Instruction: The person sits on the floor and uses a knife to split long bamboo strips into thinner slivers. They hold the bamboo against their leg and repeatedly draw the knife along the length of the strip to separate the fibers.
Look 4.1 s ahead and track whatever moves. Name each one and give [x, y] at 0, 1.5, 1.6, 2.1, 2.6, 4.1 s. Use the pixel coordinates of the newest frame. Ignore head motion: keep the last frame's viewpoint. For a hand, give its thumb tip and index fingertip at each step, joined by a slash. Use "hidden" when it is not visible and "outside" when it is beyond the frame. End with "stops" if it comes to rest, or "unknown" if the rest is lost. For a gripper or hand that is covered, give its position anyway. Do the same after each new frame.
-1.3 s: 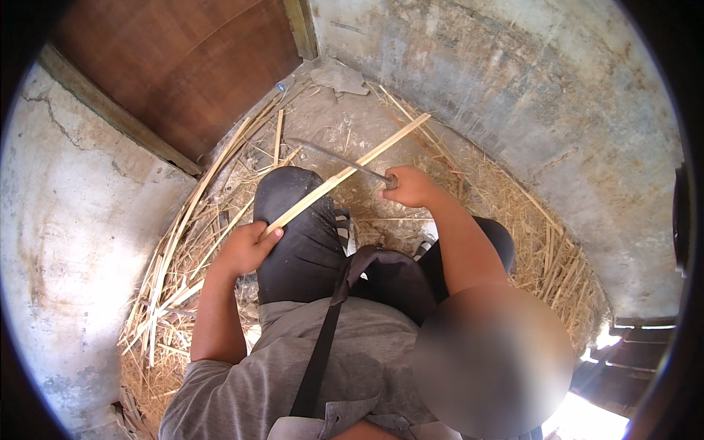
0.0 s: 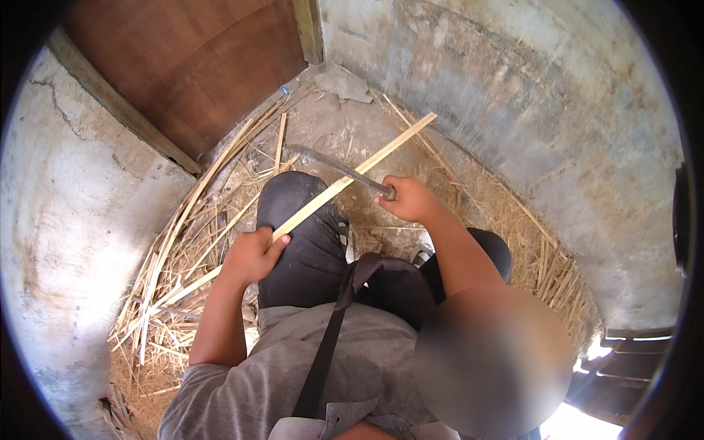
long dark-bladed knife: [344, 169] [358, 160] [346, 173] [359, 156] [374, 154] [358, 159]
right hand: [378, 202]/[387, 191] [386, 200]/[393, 185] [380, 207]/[385, 190] [385, 199]/[391, 184] [395, 194]/[404, 180] [389, 198]/[399, 185]

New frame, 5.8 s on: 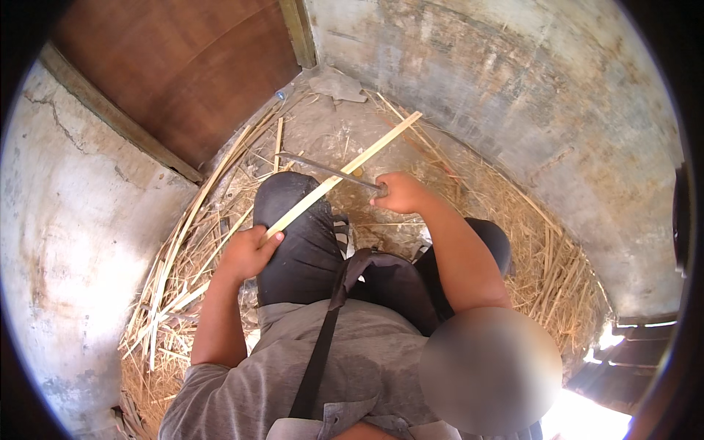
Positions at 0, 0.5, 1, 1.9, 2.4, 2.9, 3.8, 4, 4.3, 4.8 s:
long dark-bladed knife: [334, 172] [350, 158] [340, 166] [340, 166] [340, 165] [340, 164] [351, 172] [369, 149] [340, 182] [335, 182]
right hand: [374, 204]/[380, 187] [380, 196]/[387, 181] [375, 200]/[383, 187] [374, 200]/[382, 187] [373, 201]/[381, 187] [376, 199]/[382, 185] [383, 201]/[389, 186] [393, 188]/[402, 175] [376, 204]/[385, 190] [374, 206]/[379, 189]

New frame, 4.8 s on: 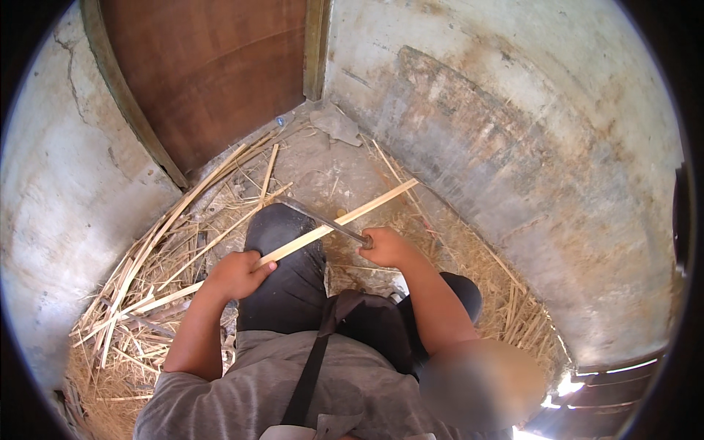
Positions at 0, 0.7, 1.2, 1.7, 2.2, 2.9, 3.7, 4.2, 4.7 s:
long dark-bladed knife: [328, 222] [335, 215] [334, 216] [366, 199] [381, 196] [391, 191] [354, 207] [387, 191] [335, 212]
right hand: [362, 252]/[368, 235] [366, 247]/[374, 236] [364, 249]/[372, 234] [377, 237]/[387, 226] [386, 233]/[397, 224] [392, 227]/[404, 219] [370, 242]/[380, 228] [391, 229]/[402, 219] [366, 246]/[373, 231]

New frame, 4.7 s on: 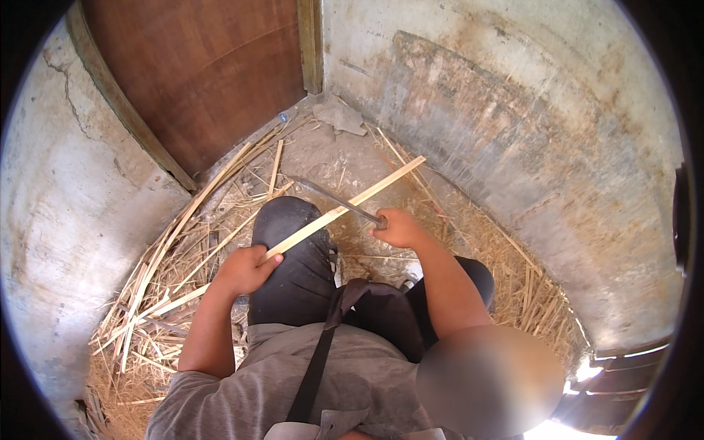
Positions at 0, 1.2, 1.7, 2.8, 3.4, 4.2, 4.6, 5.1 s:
long dark-bladed knife: [340, 201] [380, 179] [347, 195] [357, 190] [329, 211] [348, 197] [357, 195] [379, 177]
right hand: [373, 233]/[379, 218] [390, 220]/[401, 207] [376, 230]/[384, 217] [376, 229]/[383, 217] [367, 239]/[374, 223] [375, 231]/[382, 214] [375, 230]/[383, 215] [391, 218]/[402, 207]

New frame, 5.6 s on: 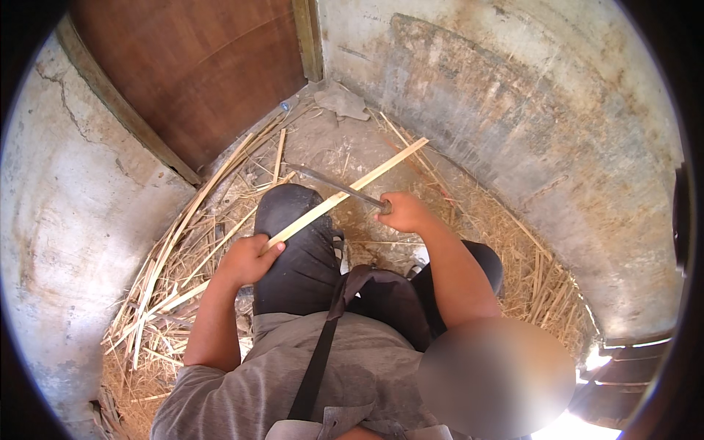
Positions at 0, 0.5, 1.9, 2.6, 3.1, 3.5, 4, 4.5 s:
long dark-bladed knife: [342, 187] [358, 176] [339, 187] [334, 192] [358, 183] [377, 165] [351, 185] [335, 193]
right hand: [377, 219]/[383, 204] [383, 214]/[390, 199] [374, 224]/[380, 207] [371, 224]/[377, 209] [380, 216]/[387, 200] [391, 206]/[402, 194] [376, 218]/[384, 202] [371, 225]/[376, 210]

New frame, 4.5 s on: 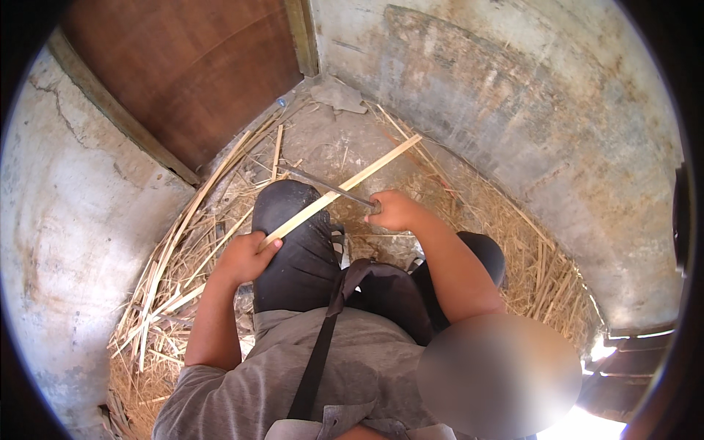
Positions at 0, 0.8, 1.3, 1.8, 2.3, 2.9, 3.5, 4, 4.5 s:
long dark-bladed knife: [332, 187] [334, 182] [371, 158] [346, 175] [350, 170] [347, 173] [351, 167] stops
right hand: [369, 218]/[374, 203] [370, 218]/[375, 201] [387, 198]/[398, 183] [379, 208]/[385, 193] stops

